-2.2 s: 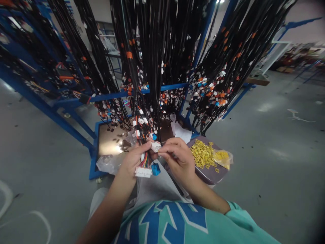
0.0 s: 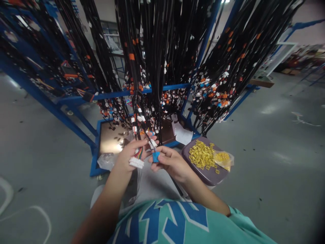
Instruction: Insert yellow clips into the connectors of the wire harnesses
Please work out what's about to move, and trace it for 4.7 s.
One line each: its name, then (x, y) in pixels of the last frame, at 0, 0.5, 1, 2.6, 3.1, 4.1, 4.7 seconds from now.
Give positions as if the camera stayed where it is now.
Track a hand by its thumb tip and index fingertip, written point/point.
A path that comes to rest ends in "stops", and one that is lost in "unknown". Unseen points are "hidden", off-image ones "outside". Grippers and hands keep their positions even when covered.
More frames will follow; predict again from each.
black wire harness with colored connectors: (139, 122) (141, 123) (141, 122) (148, 114) (146, 119) (141, 123) (141, 123)
left hand: (148, 142)/(151, 134) (154, 151)/(153, 137) (156, 150)/(154, 137) (156, 142)/(158, 135) (157, 143)/(157, 133) (157, 144)/(159, 134) (158, 146)/(159, 134)
right hand: (156, 157)/(153, 153) (160, 150)/(153, 153) (157, 146)/(154, 149) (220, 157)/(219, 158) (212, 150)/(212, 152) (168, 154)/(167, 154) (164, 153)/(162, 154)

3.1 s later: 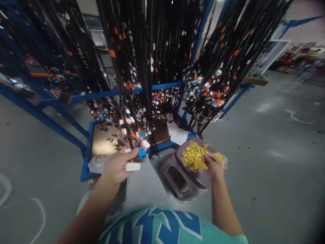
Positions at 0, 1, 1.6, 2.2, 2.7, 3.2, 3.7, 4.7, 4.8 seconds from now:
black wire harness with colored connectors: (127, 123) (120, 129) (117, 130) (118, 130) (118, 131) (119, 130) (119, 132) (107, 136) (108, 137)
left hand: (140, 151)/(141, 139) (137, 153)/(141, 140) (138, 156)/(141, 141) (140, 157)/(142, 142) (143, 162)/(141, 146) (133, 152)/(138, 149) (133, 167)/(132, 162) (92, 173)/(120, 153) (93, 168)/(118, 155)
right hand: (204, 153)/(204, 155) (145, 167)/(142, 168) (141, 166)/(137, 168) (143, 167)/(143, 167) (143, 167)/(144, 167) (144, 166)/(144, 168) (126, 131)/(127, 130) (112, 127)/(117, 127) (111, 127)/(116, 127)

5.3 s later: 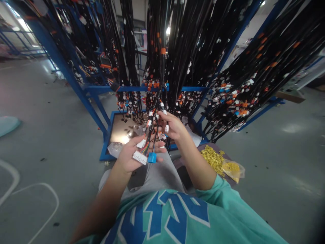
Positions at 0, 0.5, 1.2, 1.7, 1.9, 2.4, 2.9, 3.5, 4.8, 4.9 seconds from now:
black wire harness with colored connectors: (154, 120) (152, 117) (155, 119) (174, 116) (176, 115) (167, 109) (161, 113) (155, 116) (161, 118) (164, 117)
left hand: (146, 136)/(160, 135) (140, 136)/(149, 137) (160, 147)/(159, 146) (160, 112)/(158, 112) (168, 106)/(166, 106) (162, 107)/(163, 109) (155, 105)/(160, 107) (151, 107)/(153, 108) (159, 140)/(159, 136) (160, 140)/(161, 135)
right hand: (159, 113)/(158, 113) (163, 114)/(161, 113) (164, 110)/(162, 109) (168, 114)/(161, 107) (170, 113)/(162, 107) (169, 114)/(162, 108) (162, 115)/(159, 110) (154, 115)/(153, 110) (173, 115)/(169, 116) (184, 122)/(182, 121)

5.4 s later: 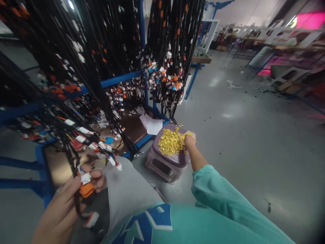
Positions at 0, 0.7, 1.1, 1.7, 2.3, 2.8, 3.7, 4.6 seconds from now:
black wire harness with colored connectors: (76, 132) (65, 138) (60, 147) (50, 153) (42, 159) (36, 163) (33, 165) (33, 165)
small yellow clip: hidden hidden hidden (87, 195) (82, 200) (75, 200) hidden hidden
left hand: (88, 179)/(89, 171) (84, 181)/(86, 175) (83, 171)/(88, 164) (81, 179)/(82, 172) (75, 181)/(73, 177) (73, 187)/(73, 178) (69, 197)/(71, 183) (71, 196)/(72, 184)

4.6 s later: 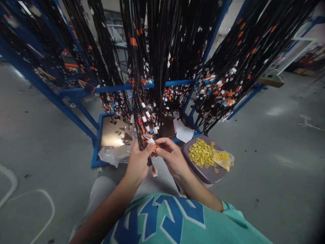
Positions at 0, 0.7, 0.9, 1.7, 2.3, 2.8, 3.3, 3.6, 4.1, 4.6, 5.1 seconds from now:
black wire harness with colored connectors: (142, 117) (144, 117) (145, 119) (145, 123) (158, 122) (144, 119) (129, 117) (132, 117) (137, 121) (138, 121) (134, 123)
left hand: (156, 142)/(150, 138) (157, 146)/(152, 140) (157, 153)/(152, 146) (168, 163)/(161, 153) unknown
right hand: (155, 150)/(157, 143) (158, 149)/(158, 148) (169, 121)/(168, 122) (142, 106)/(134, 118) (154, 114)/(145, 115) (141, 126)/(138, 116) (133, 128)/(135, 126) (135, 122)/(131, 125) (137, 117)/(137, 125) (135, 119)/(139, 124) (131, 125)/(135, 117)

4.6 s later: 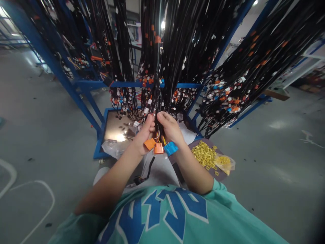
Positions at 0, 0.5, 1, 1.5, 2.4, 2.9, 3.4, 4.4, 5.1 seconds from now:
black wire harness with colored connectors: (156, 114) (152, 115) (152, 115) (155, 115) (155, 113) (161, 109) (165, 109) hidden (156, 112)
yellow grid clip: hidden hidden hidden hidden hidden hidden hidden (192, 143) (182, 137)
left hand: (153, 114)/(157, 121) (168, 138)/(166, 138) (165, 137)/(166, 139) (165, 135)/(165, 137) (174, 140)/(174, 134) (174, 136)/(173, 131) (174, 133)/(173, 130) unknown
right hand: (155, 111)/(156, 116) (151, 116)/(152, 110) (174, 131)/(167, 119) (169, 149)/(166, 139) (176, 135)/(173, 133) (223, 155)/(219, 154) (213, 169)/(217, 169) (195, 144)/(192, 140) (182, 138)/(183, 134)

